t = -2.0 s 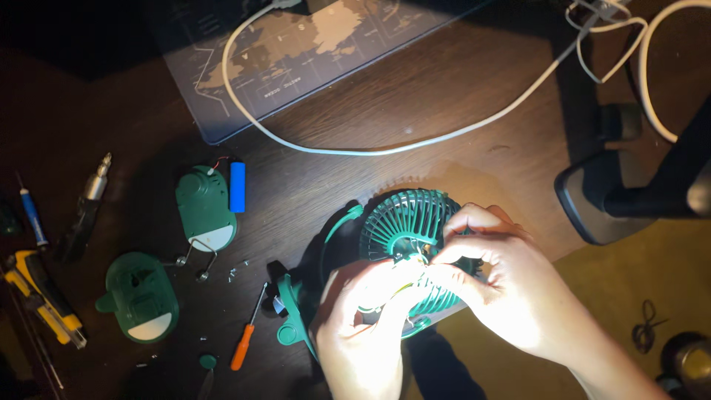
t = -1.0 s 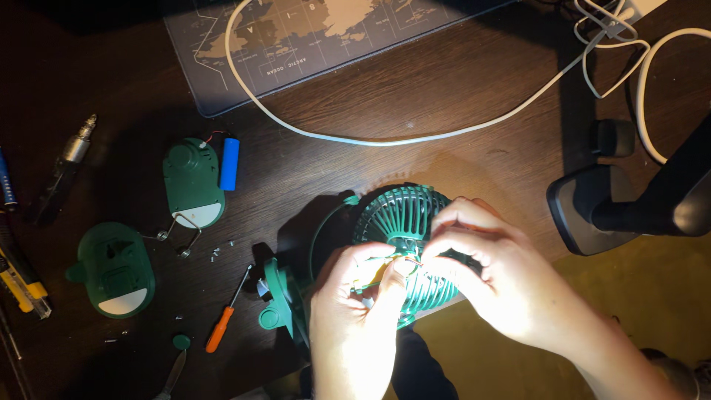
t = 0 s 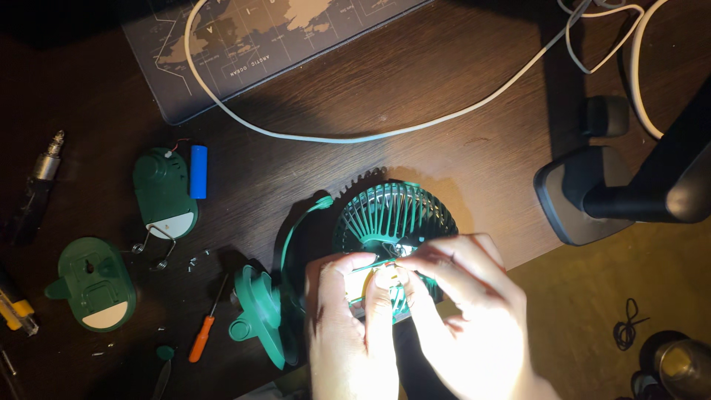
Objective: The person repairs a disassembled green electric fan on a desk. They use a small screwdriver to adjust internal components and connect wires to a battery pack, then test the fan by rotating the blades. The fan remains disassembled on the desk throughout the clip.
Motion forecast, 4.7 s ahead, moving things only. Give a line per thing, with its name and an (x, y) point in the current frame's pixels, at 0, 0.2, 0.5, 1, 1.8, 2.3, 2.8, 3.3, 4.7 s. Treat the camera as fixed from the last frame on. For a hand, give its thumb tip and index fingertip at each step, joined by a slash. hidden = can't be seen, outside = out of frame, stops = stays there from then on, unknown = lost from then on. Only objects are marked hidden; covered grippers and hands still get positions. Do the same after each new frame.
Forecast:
oval green cover with circuit board: (369, 282) (370, 280) (378, 275) (383, 288) (388, 282) (385, 281) (388, 276) (382, 275) (384, 283)
left hand: (380, 273)/(366, 260) (378, 276)/(370, 259) (373, 279)/(372, 255) (406, 286)/(390, 248) (403, 289)/(377, 257) (396, 286)/(373, 262) (409, 261)/(378, 250) (408, 261)/(379, 246) (403, 278)/(378, 259)
right hand: (403, 279)/(407, 261) (397, 292)/(400, 260) (396, 295)/(403, 258) (405, 291)/(412, 255) (408, 275)/(417, 263) (412, 261)/(421, 254) (415, 263)/(422, 253) (410, 263)/(418, 256) (433, 287)/(431, 265)

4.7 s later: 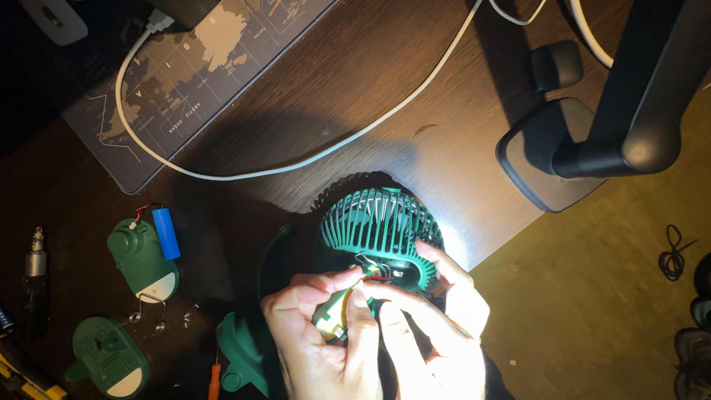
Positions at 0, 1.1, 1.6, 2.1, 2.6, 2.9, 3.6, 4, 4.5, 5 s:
oval green cover with circuit board: (336, 311) (345, 311) (361, 303) (377, 310) (389, 310) (388, 310) (380, 305) (354, 287) (346, 290) (344, 298)
left hand: (361, 297)/(323, 290) (363, 299)/(342, 291) (360, 318)/(341, 301) (388, 339)/(351, 318) (400, 330)/(364, 324) (396, 325)/(356, 318) (369, 325)/(327, 307) (321, 299)/(304, 282) (312, 291)/(306, 272) (359, 325)/(324, 285)
right hand: (386, 303)/(382, 279) (370, 292)/(377, 280) (371, 308)/(390, 282) (391, 297)/(401, 283) (399, 292)/(400, 278) (400, 295)/(399, 284) (395, 298)/(396, 284) (397, 292)/(400, 255) (389, 293)/(391, 261) (386, 290)/(388, 270)

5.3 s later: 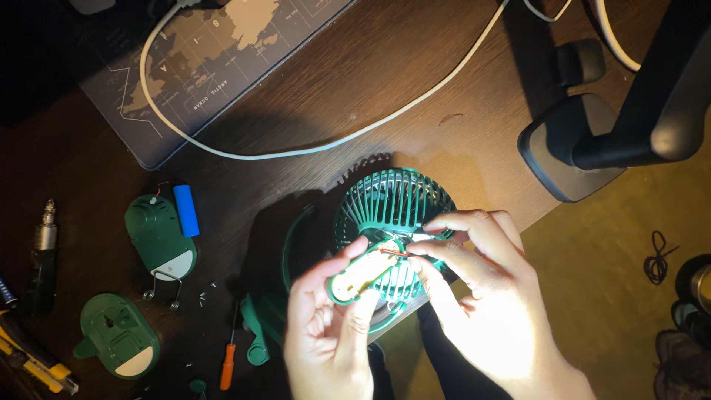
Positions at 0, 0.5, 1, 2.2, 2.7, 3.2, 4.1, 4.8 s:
oval green cover with circuit board: (362, 272) (352, 267) (337, 262) (354, 256) (364, 254) (354, 239) (352, 239) (387, 249)
left hand: (370, 295)/(347, 259) (351, 280)/(335, 244) (334, 279)/(318, 244) (352, 273)/(325, 240) (355, 272)/(325, 238) (341, 249)/(320, 220) (336, 247)/(320, 217) (386, 261)/(360, 227)
right hand: (412, 268)/(416, 247) (410, 272)/(414, 254) (417, 279)/(422, 259) (399, 288)/(396, 266) (413, 281)/(413, 258) (421, 281)/(427, 260) (431, 237)/(418, 226) (407, 258)/(396, 241)

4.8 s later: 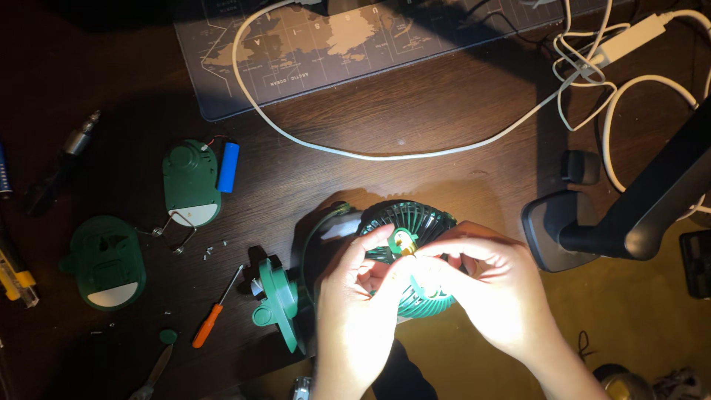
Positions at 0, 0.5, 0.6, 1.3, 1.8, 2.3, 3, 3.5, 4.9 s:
oval green cover with circuit board: (411, 258) (414, 266) (414, 265) (412, 264) (404, 264) (403, 263) (395, 262) (387, 264) (393, 286)
left hand: (409, 267)/(393, 231) (411, 279)/(397, 236) (411, 278)/(398, 238) (410, 277)/(396, 240) (397, 275)/(379, 237) (395, 272)/(376, 237) (390, 274)/(367, 238) (384, 277)/(356, 245) (399, 303)/(368, 272)
right hand: (425, 271)/(420, 253) (420, 278)/(418, 255) (421, 279)/(418, 255) (423, 276)/(430, 258) (450, 277)/(449, 267) (437, 288)/(439, 269) (438, 272)/(438, 260) (425, 279)/(420, 271) (425, 283)/(409, 270)

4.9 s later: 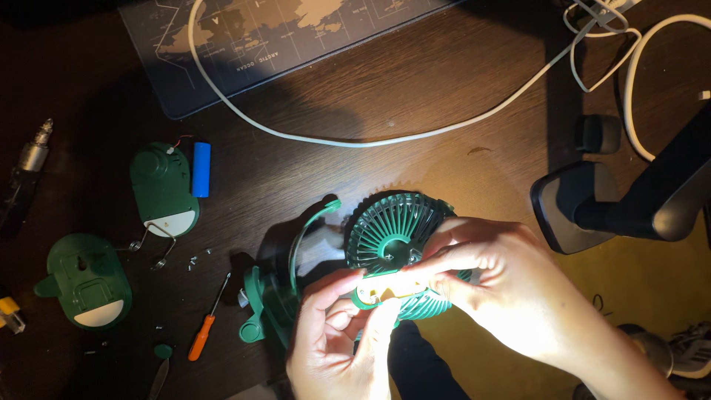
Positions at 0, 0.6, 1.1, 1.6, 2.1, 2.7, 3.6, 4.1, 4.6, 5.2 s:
left hand: (397, 306)/(361, 274) (397, 300)/(370, 263) (404, 293)/(381, 254) (403, 281)/(376, 256) (407, 296)/(376, 264) (409, 303)/(378, 263) (401, 304)/(372, 271) (388, 300)/(366, 268) (398, 298)/(370, 263) (406, 285)/(391, 277)
right hand: (424, 282)/(405, 268) (432, 299)/(430, 261) (427, 297)/(427, 255) (427, 295)/(426, 271) (429, 280)/(421, 254) (428, 288)/(421, 259) (437, 307)/(438, 284) (448, 295)/(424, 264) (438, 287)/(431, 271) (432, 279)/(425, 268)

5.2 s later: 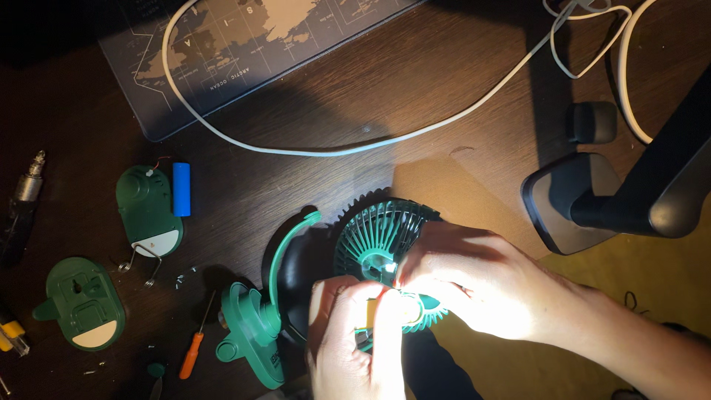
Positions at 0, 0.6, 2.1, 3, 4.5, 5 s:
oval green cover with circuit board: (387, 311) (386, 317) (381, 308) (395, 310) (387, 325) (389, 326)
left hand: (394, 299)/(380, 291) (388, 317)/(379, 288) (403, 324)/(370, 289) (413, 325)/(386, 292) (393, 312)/(389, 305) (392, 312)/(391, 298)
right hand: (417, 293)/(408, 283) (428, 293)/(411, 285) (442, 305)/(454, 315) (435, 307)/(427, 279) (420, 307)/(415, 288) (424, 314)/(415, 298)

